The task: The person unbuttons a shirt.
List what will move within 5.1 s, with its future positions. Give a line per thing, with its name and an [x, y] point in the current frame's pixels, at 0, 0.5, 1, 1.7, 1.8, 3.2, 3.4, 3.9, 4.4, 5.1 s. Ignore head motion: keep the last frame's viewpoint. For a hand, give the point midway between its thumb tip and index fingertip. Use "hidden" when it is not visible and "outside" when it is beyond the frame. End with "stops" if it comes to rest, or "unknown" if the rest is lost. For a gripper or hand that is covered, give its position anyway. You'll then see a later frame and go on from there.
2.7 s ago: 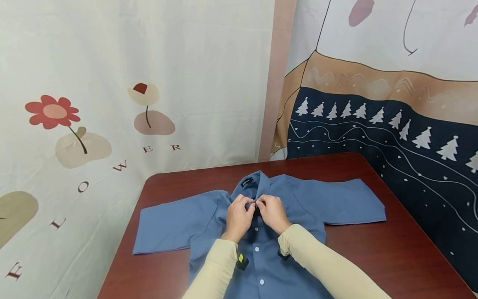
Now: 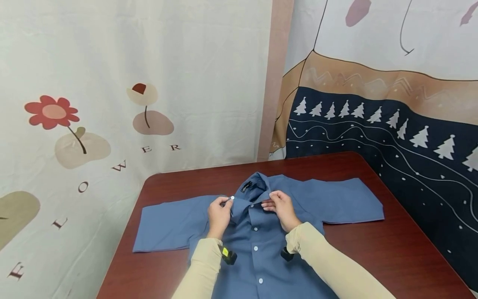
left hand: [225, 200] [233, 197] [250, 206] [246, 204] [245, 204] [245, 206] [244, 205] [243, 203] [228, 200] [246, 208]
right hand: [262, 196] [262, 196] [262, 194] [265, 195] [265, 196] [248, 207] [248, 207] [251, 207] [261, 201] [262, 199]

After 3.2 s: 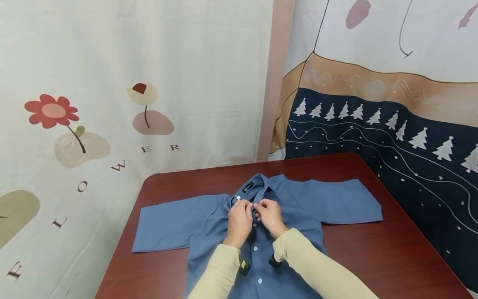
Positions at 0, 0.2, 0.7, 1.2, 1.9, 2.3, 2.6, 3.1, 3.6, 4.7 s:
left hand: [245, 206] [244, 205] [243, 203] [228, 200] [246, 208] [248, 214] [248, 218] [246, 217] [248, 215] [246, 211]
right hand: [248, 207] [248, 207] [250, 207] [261, 201] [262, 199] [264, 199] [269, 200] [264, 205] [249, 215] [251, 210]

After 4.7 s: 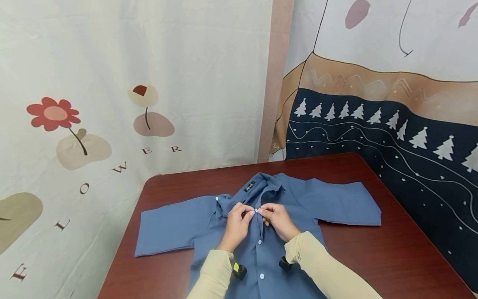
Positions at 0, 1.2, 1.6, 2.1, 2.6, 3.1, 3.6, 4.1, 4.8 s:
left hand: [247, 211] [251, 222] [252, 227] [249, 225] [250, 226] [248, 219] [246, 214] [236, 215] [246, 216]
right hand: [252, 211] [262, 201] [264, 200] [250, 218] [254, 225] [250, 219] [252, 214] [257, 209] [260, 203]

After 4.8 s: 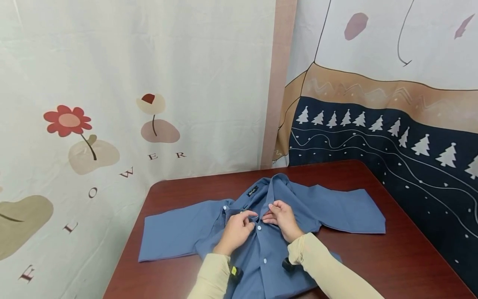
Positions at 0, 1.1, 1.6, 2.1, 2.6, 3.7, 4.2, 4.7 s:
right hand: [263, 207] [251, 222] [255, 226] [254, 221] [255, 215] [264, 198] [269, 198] [267, 204]

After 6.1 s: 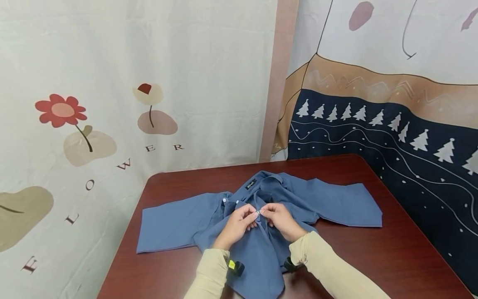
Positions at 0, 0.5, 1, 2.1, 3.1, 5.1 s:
blue button-up shirt: [260, 228] [260, 226] [260, 224] [256, 200] [256, 199] [252, 204]
left hand: [251, 216] [242, 220] [243, 249] [228, 219] [253, 215] [191, 232]
right hand: [253, 212] [266, 216] [275, 247] [264, 214] [285, 224] [310, 201]

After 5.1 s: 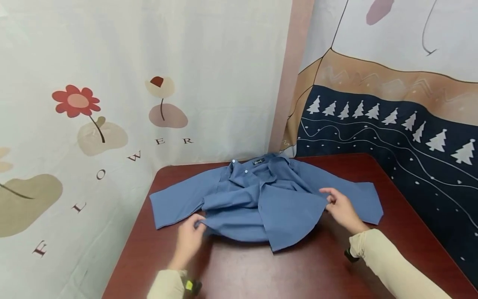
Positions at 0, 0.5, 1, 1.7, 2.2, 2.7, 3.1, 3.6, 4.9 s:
blue button-up shirt: [259, 200] [260, 209] [261, 207] [257, 209] [259, 211] [259, 212] [260, 217] [260, 219] [261, 207]
left hand: [199, 225] [200, 262] [220, 241] [215, 253] [208, 263] [200, 243] [194, 245] [194, 251] [193, 245]

